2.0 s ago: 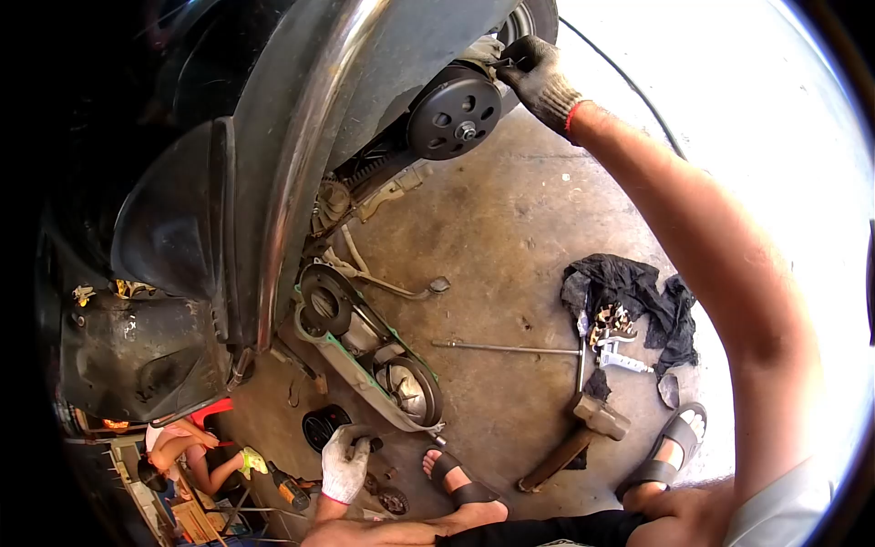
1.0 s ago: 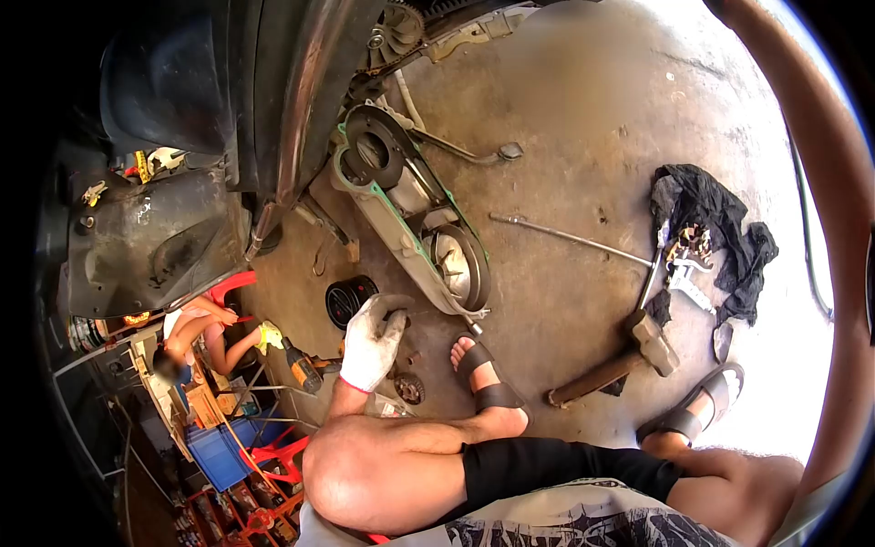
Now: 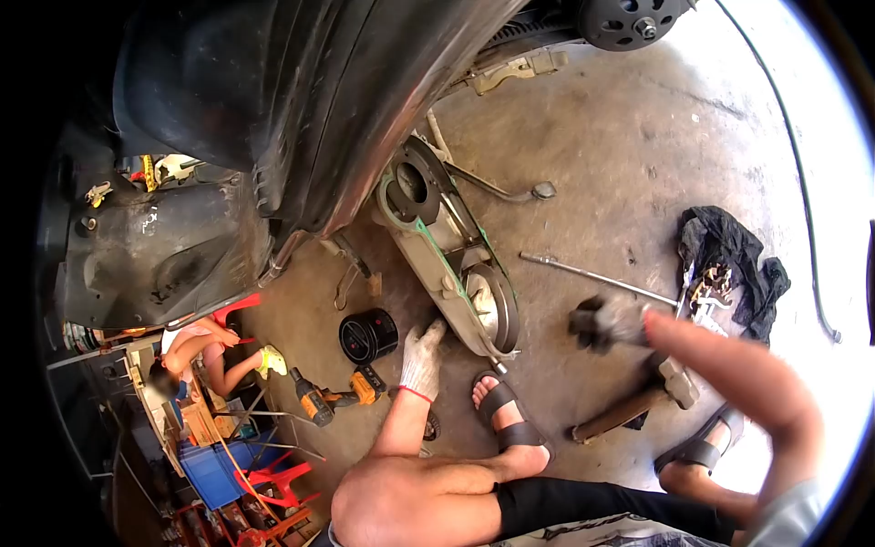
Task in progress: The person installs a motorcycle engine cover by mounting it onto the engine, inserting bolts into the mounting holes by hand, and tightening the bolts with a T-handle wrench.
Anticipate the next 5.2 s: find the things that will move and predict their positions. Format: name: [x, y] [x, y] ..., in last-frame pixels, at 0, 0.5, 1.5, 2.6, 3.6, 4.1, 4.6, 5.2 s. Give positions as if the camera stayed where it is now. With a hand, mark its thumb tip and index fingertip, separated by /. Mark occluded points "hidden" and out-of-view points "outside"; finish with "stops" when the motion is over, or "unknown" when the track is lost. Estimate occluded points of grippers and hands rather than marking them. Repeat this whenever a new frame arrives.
silver engine cover: [448, 249] [448, 249] [448, 249] [445, 259] [523, 224] [545, 208] [588, 153] [611, 78]
left hand: [438, 321]/[439, 307] [442, 321]/[442, 306] [434, 314]/[434, 300] [384, 172]/[406, 158] [452, 165]/[436, 144] [468, 176]/[451, 151] [429, 126]/[456, 109] [426, 111]/[457, 90]
right hand: [568, 313]/[568, 328] [527, 342]/[503, 361] [524, 343]/[511, 351] [530, 369]/[522, 326] [642, 294]/[623, 260] [688, 252]/[654, 226] [715, 176]/[682, 170] [749, 97]/[709, 80]

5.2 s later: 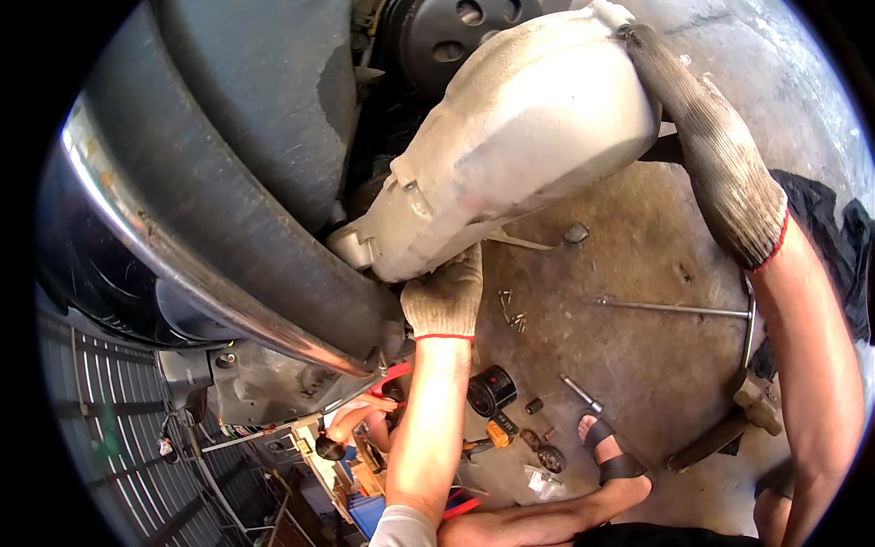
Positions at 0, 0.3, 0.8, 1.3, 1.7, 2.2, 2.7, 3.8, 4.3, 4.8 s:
silver engine cover: [506, 144] [470, 114] [452, 108] [444, 106] [439, 110] [434, 110] [429, 110] [427, 135] [428, 127] [428, 118]
right hand: [643, 36]/[613, 37] outside/[594, 16] [556, 12]/outside [538, 16]/outside outside outside outside outside unknown

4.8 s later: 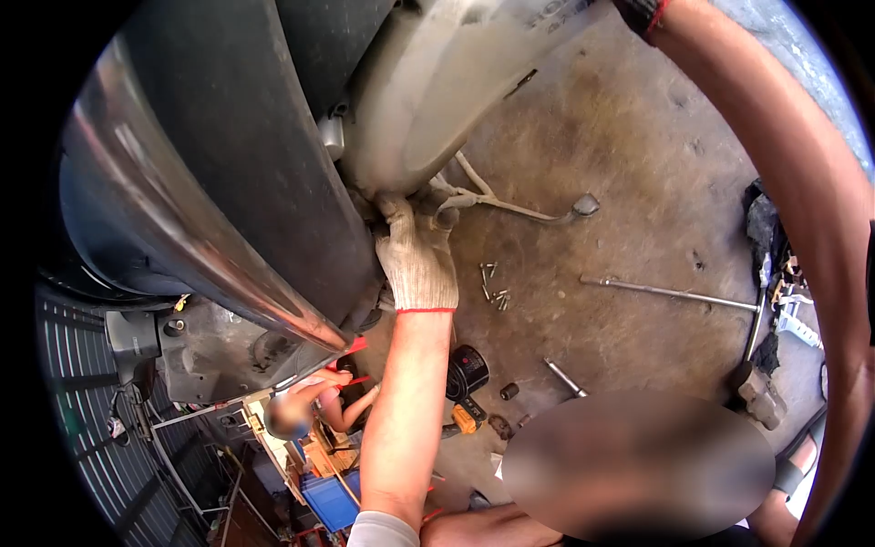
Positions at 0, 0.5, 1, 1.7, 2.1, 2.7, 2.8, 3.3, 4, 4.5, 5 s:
silver engine cover: [478, 39] [486, 30] [503, 31] [499, 20] [505, 32] [502, 16] stops
steel bolt: hidden hidden hidden hidden hidden hidden hidden hidden [603, 289] [701, 83] hidden

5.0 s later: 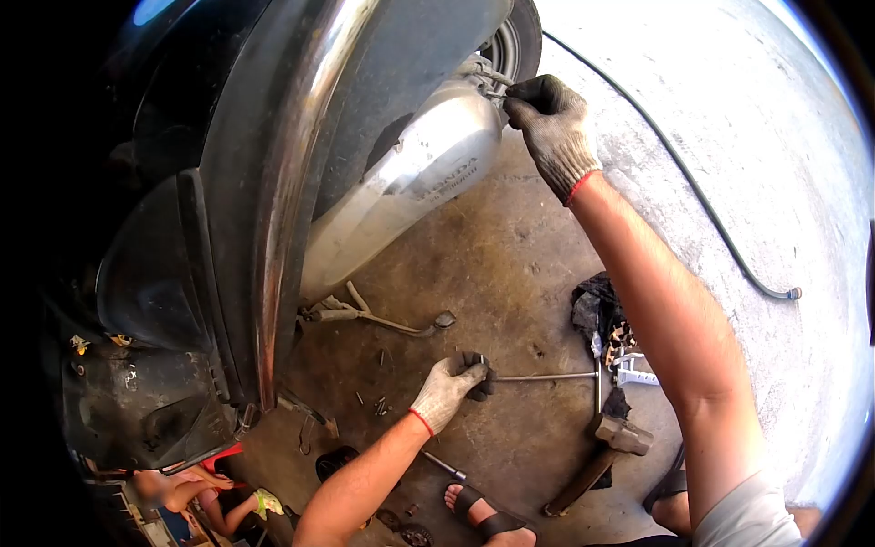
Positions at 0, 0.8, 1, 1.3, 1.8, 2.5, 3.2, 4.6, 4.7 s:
steel bolt: [483, 360] [481, 365] [478, 363] [457, 339] [486, 293] [495, 158] [486, 162] hidden hidden
left hand: [482, 368]/[485, 366] [481, 372]/[484, 371] [477, 371]/[482, 372] [462, 349]/[463, 342] [489, 316]/[485, 303] [533, 330]/[508, 295] [540, 323]/[519, 286] [377, 410]/[366, 397] [380, 407]/[369, 399]
right hand: [505, 100]/[509, 99] [488, 95]/[492, 94] [487, 87]/[496, 88] [509, 195]/[509, 189] [504, 295]/[505, 288] [510, 163]/[506, 161] [495, 166]/[490, 165] [385, 366]/[380, 358] [381, 360]/[383, 354]

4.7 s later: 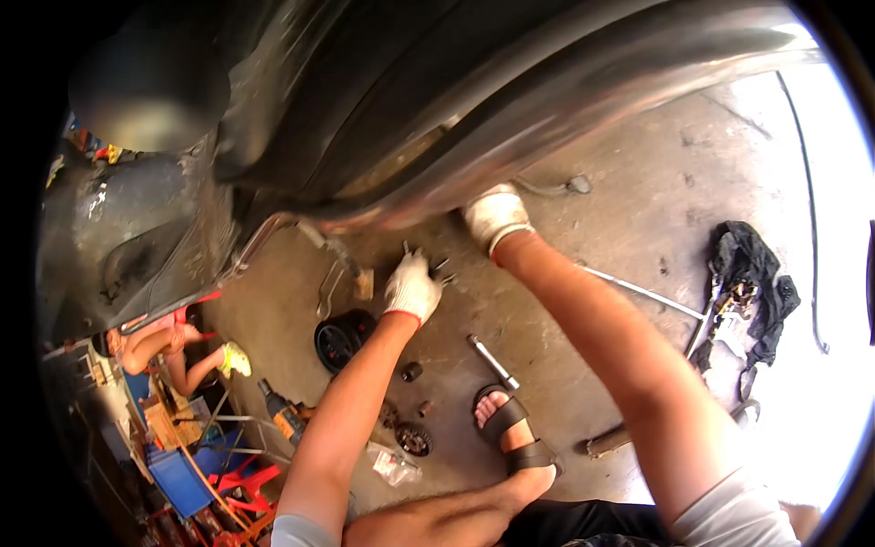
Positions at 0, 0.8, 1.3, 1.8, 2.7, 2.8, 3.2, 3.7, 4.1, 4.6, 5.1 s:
steel bolt: hidden [676, 185] [699, 183] [693, 113] [638, 53] [642, 54] hidden hidden hidden hidden hidden
steel bolt: hidden hidden hidden hidden hidden [598, 105] [585, 115] [556, 67] hidden hidden hidden
left hand: [435, 270]/[423, 256] [599, 105]/[598, 105] [628, 55]/[637, 48] [628, 56]/[650, 48] [630, 65]/[636, 58] [614, 68]/[618, 58] [574, 85]/[589, 86] [544, 63]/[574, 57] [543, 68]/[577, 61] [412, 256]/[408, 251] [442, 289]/[428, 267]
right hand: [467, 207]/[468, 201] [668, 198]/[661, 185] [694, 194]/[682, 184] [685, 115]/[674, 113] [634, 65]/[633, 60] [619, 88]/[620, 75] [597, 132]/[584, 129] [564, 86]/[557, 86] [567, 70]/[562, 64] [560, 179]/[555, 177] [551, 283]/[551, 280]

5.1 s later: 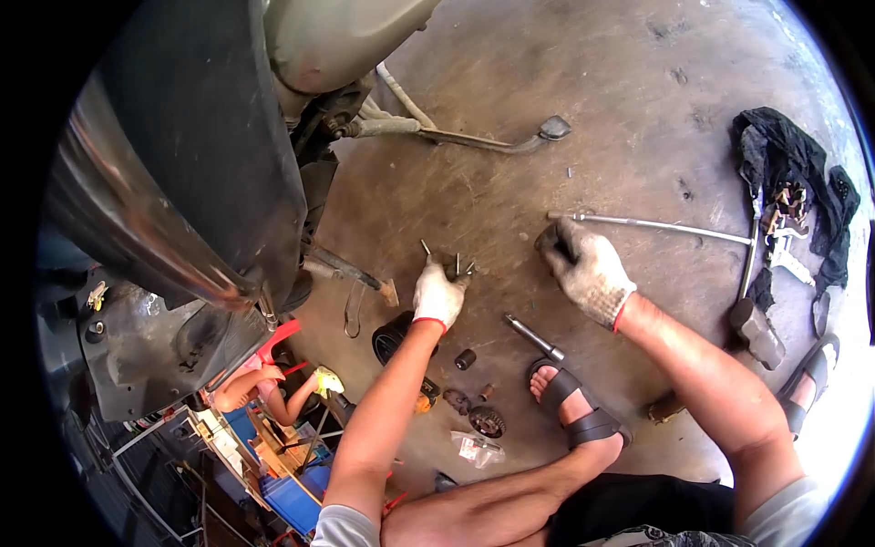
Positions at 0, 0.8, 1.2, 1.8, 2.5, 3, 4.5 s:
steel bolt: [458, 263] [474, 239] [464, 93] hidden outside hidden hidden
steel bolt: [469, 268] [452, 227] [454, 219] [484, 243] [492, 242] [387, 143] hidden
left hand: [465, 276]/[448, 258] [459, 241]/[477, 229] [459, 235]/[476, 224] [490, 258]/[504, 248] [496, 258]/[511, 248] [399, 158]/[431, 128] [417, 239]/[409, 236]
right hand: [548, 247]/[549, 244] [483, 248]/[476, 228] [498, 102]/[506, 89] unknown

